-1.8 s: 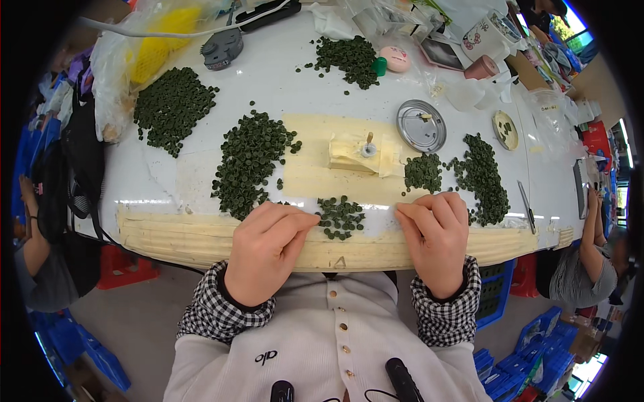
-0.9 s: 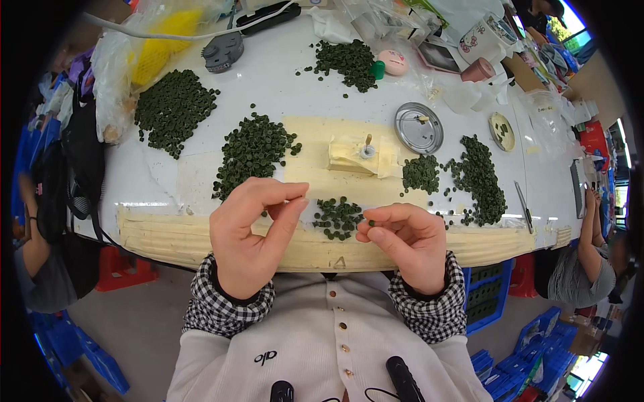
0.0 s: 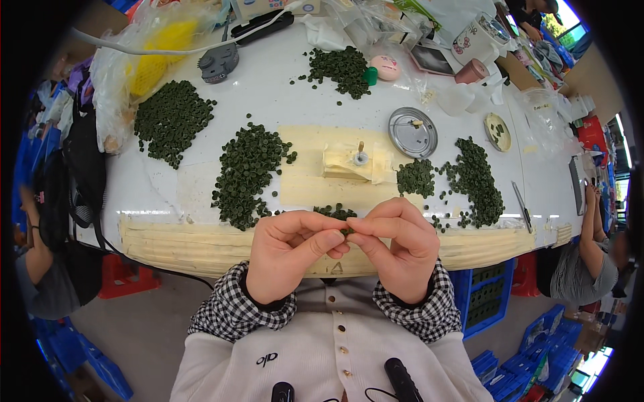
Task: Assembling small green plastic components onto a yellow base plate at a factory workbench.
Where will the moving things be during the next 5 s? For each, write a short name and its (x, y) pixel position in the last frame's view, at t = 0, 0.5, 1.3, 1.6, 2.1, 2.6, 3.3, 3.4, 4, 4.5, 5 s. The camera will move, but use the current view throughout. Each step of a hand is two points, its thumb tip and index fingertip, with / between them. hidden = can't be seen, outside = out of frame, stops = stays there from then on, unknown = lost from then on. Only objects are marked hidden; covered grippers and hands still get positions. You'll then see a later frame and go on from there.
needle tool with wooden handle: (361, 148) (361, 148) (361, 148) (361, 148) (361, 148) (361, 148) (361, 148) (361, 148) (369, 195) (345, 205) (369, 160)
small green plastic disc: (343, 232) (345, 235) (340, 214) (339, 217) (337, 217) (337, 222) (329, 214) stops
small green plastic insert: (349, 231) (349, 235) (342, 214) (342, 217) (339, 217) (339, 223) hidden hidden hidden hidden hidden
left hand: (333, 236)/(341, 225) (333, 233)/(342, 235) (331, 220)/(336, 208) (332, 232)/(333, 210) (328, 230)/(330, 215) (329, 233)/(333, 219) (323, 226)/(323, 209) stops
right hand: (351, 236)/(351, 219) (352, 239)/(348, 221) (348, 248)/(342, 214) (349, 246)/(343, 212) (350, 248)/(342, 217) (352, 249)/(341, 223) (371, 221)/(371, 180) (383, 179)/(390, 145) (370, 194)/(379, 179) (350, 201)/(354, 194) (373, 157)/(385, 154)

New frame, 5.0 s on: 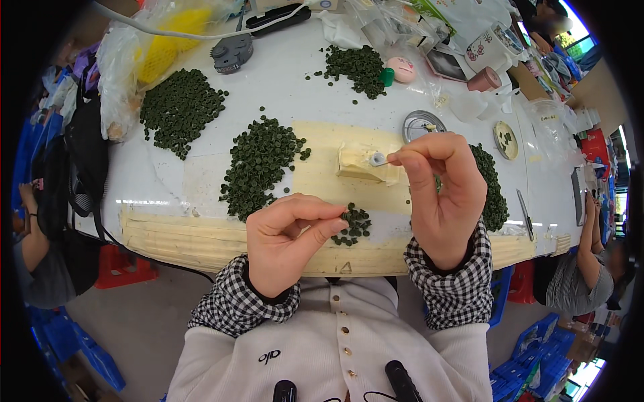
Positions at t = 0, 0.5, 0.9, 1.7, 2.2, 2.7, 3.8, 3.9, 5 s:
needle tool with wooden handle: (389, 162) (378, 149) stops
white plastic glue bottle: (492, 110) (492, 110) (492, 110) (492, 110) (492, 110) (492, 110) (492, 110) (492, 110) (449, 171)
small green plastic disc: (344, 215) (337, 209) (340, 209) (347, 220) (336, 215) (324, 208) hidden hidden hidden
small green plastic insert: hidden hidden (343, 209) (349, 221) hidden hidden hidden hidden hidden
left hand: (337, 228)/(339, 211) (330, 221)/(331, 204) (331, 221)/(335, 204) (338, 232)/(345, 217) (326, 224)/(329, 211) (309, 210)/(313, 203) (291, 214)/(289, 206) (290, 215)/(287, 205) (286, 222)/(289, 212)
right hand: (393, 159)/(404, 157) (379, 203)/(377, 182) (361, 237)/(348, 208) (374, 240)/(354, 219) (389, 228)/(381, 200) (459, 187)/(460, 185) (483, 143)/(492, 128) (481, 127)/(493, 115) (464, 187)/(460, 157)

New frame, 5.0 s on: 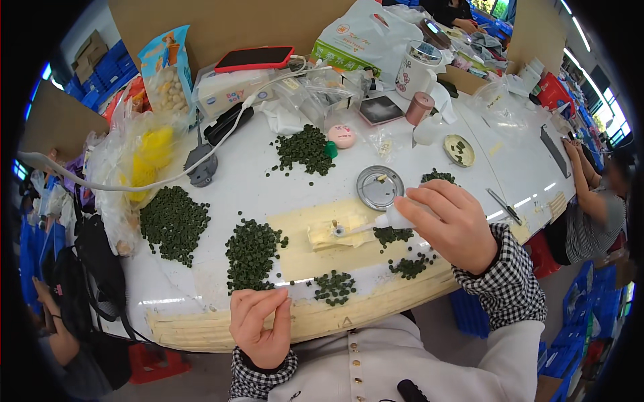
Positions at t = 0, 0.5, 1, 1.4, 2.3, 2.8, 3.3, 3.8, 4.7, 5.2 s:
white plastic glue bottle: (397, 218) (400, 205) (406, 201) (424, 146) (427, 137) stops
small green plastic disc: hidden hidden (286, 299) (281, 292) (286, 296) (310, 293) (319, 282) stops
small green plastic insert: hidden hidden hidden hidden (410, 240) (384, 249) (332, 273) (327, 283) hidden hidden
left hand: (286, 300)/(284, 292) (285, 303)/(285, 295) (281, 302)/(281, 296) (280, 297)/(277, 289) (285, 300)/(282, 294) (311, 301)/(306, 286) (317, 292)/(316, 276) (315, 288)/(316, 274) (320, 294)/(319, 279) (319, 294)/(319, 279)
right hand: (421, 221)/(406, 200) (425, 211)/(409, 188) (421, 208)/(413, 183) (405, 152)/(417, 138) (419, 244)/(423, 241) (401, 255)/(392, 249) (348, 276)/(338, 266) (334, 288)/(337, 280) (570, 248)/(596, 222) unknown

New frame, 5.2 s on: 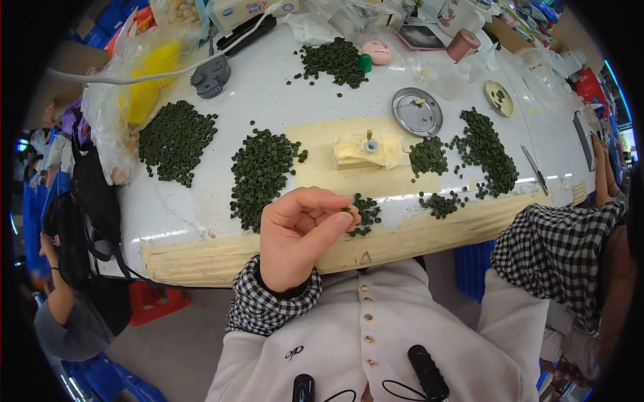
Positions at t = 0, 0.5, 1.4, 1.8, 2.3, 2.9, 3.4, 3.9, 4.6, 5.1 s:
small green plastic disc: (346, 210) (339, 205) (343, 205) (337, 201) (340, 198) (343, 201) (345, 205) (348, 206) (346, 205) (342, 199)
left hand: (340, 223)/(342, 203) (334, 215)/(335, 198) (335, 217)/(336, 199) (331, 212)/(332, 192) (333, 208)/(335, 190) (336, 215)/(335, 194) (338, 218)/(342, 196) (343, 223)/(338, 203) (339, 219)/(334, 205) (335, 212)/(332, 195)

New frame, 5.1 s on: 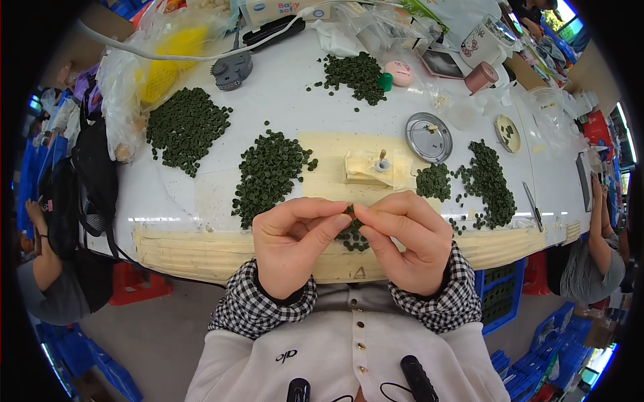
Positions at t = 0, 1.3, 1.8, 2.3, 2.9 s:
needle tool with wooden handle: (382, 155) (382, 155) (397, 195) (375, 201) (392, 151)
right hand: (364, 229)/(357, 207) (397, 160)/(403, 140) (401, 186)/(406, 174) (384, 193)/(381, 185) (399, 147)/(408, 143)

